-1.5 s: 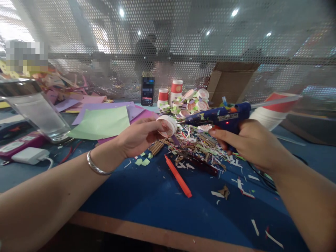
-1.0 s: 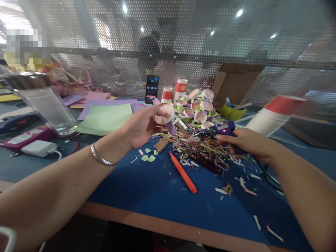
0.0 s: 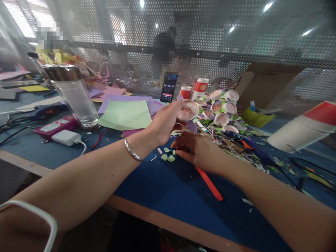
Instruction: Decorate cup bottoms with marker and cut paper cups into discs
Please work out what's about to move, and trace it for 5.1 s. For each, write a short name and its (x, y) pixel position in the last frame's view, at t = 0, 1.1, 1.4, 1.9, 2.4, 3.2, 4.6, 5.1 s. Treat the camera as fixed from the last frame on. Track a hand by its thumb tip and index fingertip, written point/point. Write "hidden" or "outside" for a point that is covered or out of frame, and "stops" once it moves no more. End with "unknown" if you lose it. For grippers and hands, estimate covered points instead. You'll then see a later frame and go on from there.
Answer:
paper cup bottom disc with purple tabs: (187, 111) (188, 110) (189, 110) (190, 111) (187, 111) (199, 124) (181, 107) (184, 109)
small green paper petal: (174, 153) (174, 153) (174, 153) (169, 155) (185, 150) (210, 122) hidden hidden
left hand: (189, 106)/(191, 111) (190, 106)/(191, 109) (191, 106)/(191, 110) (192, 107)/(192, 112) (187, 111)/(189, 112) (201, 128)/(204, 125) (182, 110)/(177, 110) (182, 109)/(179, 110)
right hand: (178, 150)/(174, 150) (177, 152)/(176, 154) (174, 155)/(174, 155) (174, 154)/(174, 157) (191, 150)/(191, 151) (215, 126)/(218, 126) (174, 158)/(173, 159) (179, 161)/(177, 162)

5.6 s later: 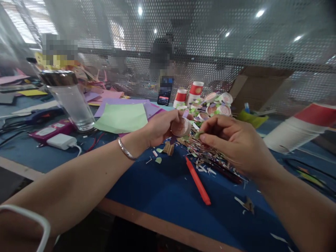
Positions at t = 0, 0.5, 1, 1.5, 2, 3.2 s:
small green paper petal: (198, 135) (197, 139) (198, 142) (195, 135) (194, 139) (192, 139)
left hand: (180, 123)/(189, 119) (185, 126)/(192, 121) (183, 125)/(190, 121) (183, 125)/(191, 121) (187, 128)/(193, 124) (187, 128)/(193, 125)
right hand: (198, 138)/(202, 135) (197, 141)/(201, 140) (197, 143)/(201, 141) (194, 136)/(197, 136) (190, 143)/(198, 136) (189, 140)/(197, 137)

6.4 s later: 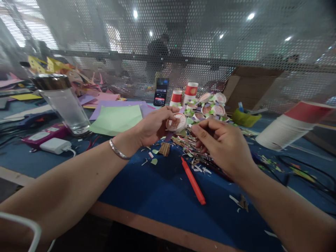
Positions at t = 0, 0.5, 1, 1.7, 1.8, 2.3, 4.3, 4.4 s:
paper cup bottom disc with purple tabs: (176, 122) (180, 129) (180, 132) (184, 125) (183, 125) (175, 119) (179, 126) (179, 127)
left hand: (175, 119)/(179, 112) (181, 125)/(185, 116) (182, 128)/(187, 118) (183, 124)/(181, 116) (184, 123)/(182, 116) (179, 121)/(176, 118) (184, 128)/(179, 128) (182, 129)/(180, 130)
right hand: (190, 127)/(191, 135) (191, 124)/(194, 130) (188, 125)/(190, 134) (185, 130)/(187, 134) (185, 129)/(187, 135) (186, 133)/(190, 138) unknown

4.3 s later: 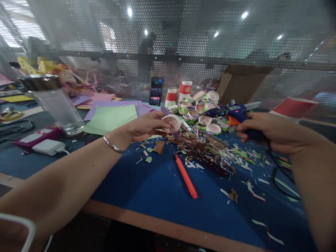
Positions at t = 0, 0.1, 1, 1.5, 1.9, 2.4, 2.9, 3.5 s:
blue hot glue gun: hidden (227, 107) (218, 108) (215, 111) (214, 113) (214, 113) (223, 106) (220, 108)
left hand: (175, 126)/(171, 126) (174, 127)/(172, 127) (174, 130)/(175, 127) (175, 131)/(173, 127) (176, 132)/(174, 129) (176, 132)/(173, 129) (174, 125)/(172, 118) (175, 125)/(171, 118)

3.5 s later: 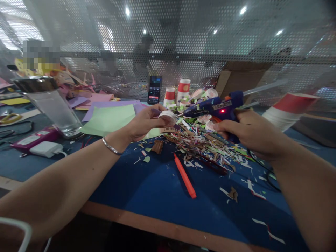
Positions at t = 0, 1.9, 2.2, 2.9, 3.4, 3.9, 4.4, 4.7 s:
paper cup bottom disc with purple tabs: (167, 118) (166, 118) (165, 119) (158, 111) (157, 110) (159, 112) (160, 115) (162, 117)
blue hot glue gun: (217, 106) hidden hidden (222, 140) stops
small green paper petal: (148, 149) (148, 149) (148, 149) (148, 149) (148, 149) (150, 152) (178, 118) (175, 119)
left hand: (172, 124)/(168, 117) (163, 119)/(169, 116) (162, 119)/(171, 116) (156, 110)/(167, 106) (155, 110)/(158, 109) (156, 113)/(155, 111) (161, 123)/(159, 115) (166, 125)/(162, 118)

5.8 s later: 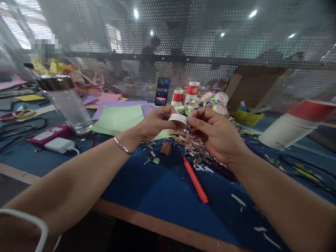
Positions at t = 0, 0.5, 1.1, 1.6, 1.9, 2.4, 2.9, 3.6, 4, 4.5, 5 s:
paper cup bottom disc with purple tabs: (178, 121) (171, 116) (173, 117) (179, 128) (180, 130) (181, 131) (182, 130) (182, 129) (188, 129) (190, 134) (188, 122)
small green paper petal: (156, 160) (156, 160) (154, 161) (193, 119) (187, 127) (186, 127) (186, 127) (189, 121) (194, 123) hidden hidden
left hand: (184, 128)/(175, 121) (175, 120)/(170, 114) (177, 122)/(174, 117) (185, 132)/(182, 128) (184, 135)/(182, 131) (185, 137)/(184, 132) unknown
right hand: (187, 119)/(191, 119) (175, 131)/(177, 133) (159, 158)/(157, 160) (193, 118)/(195, 120) (188, 125)/(190, 127) (186, 127)/(188, 129) (186, 126)/(187, 127) (195, 116)/(195, 118) (209, 130)/(192, 120) (213, 132)/(192, 119) (215, 129)/(197, 112)

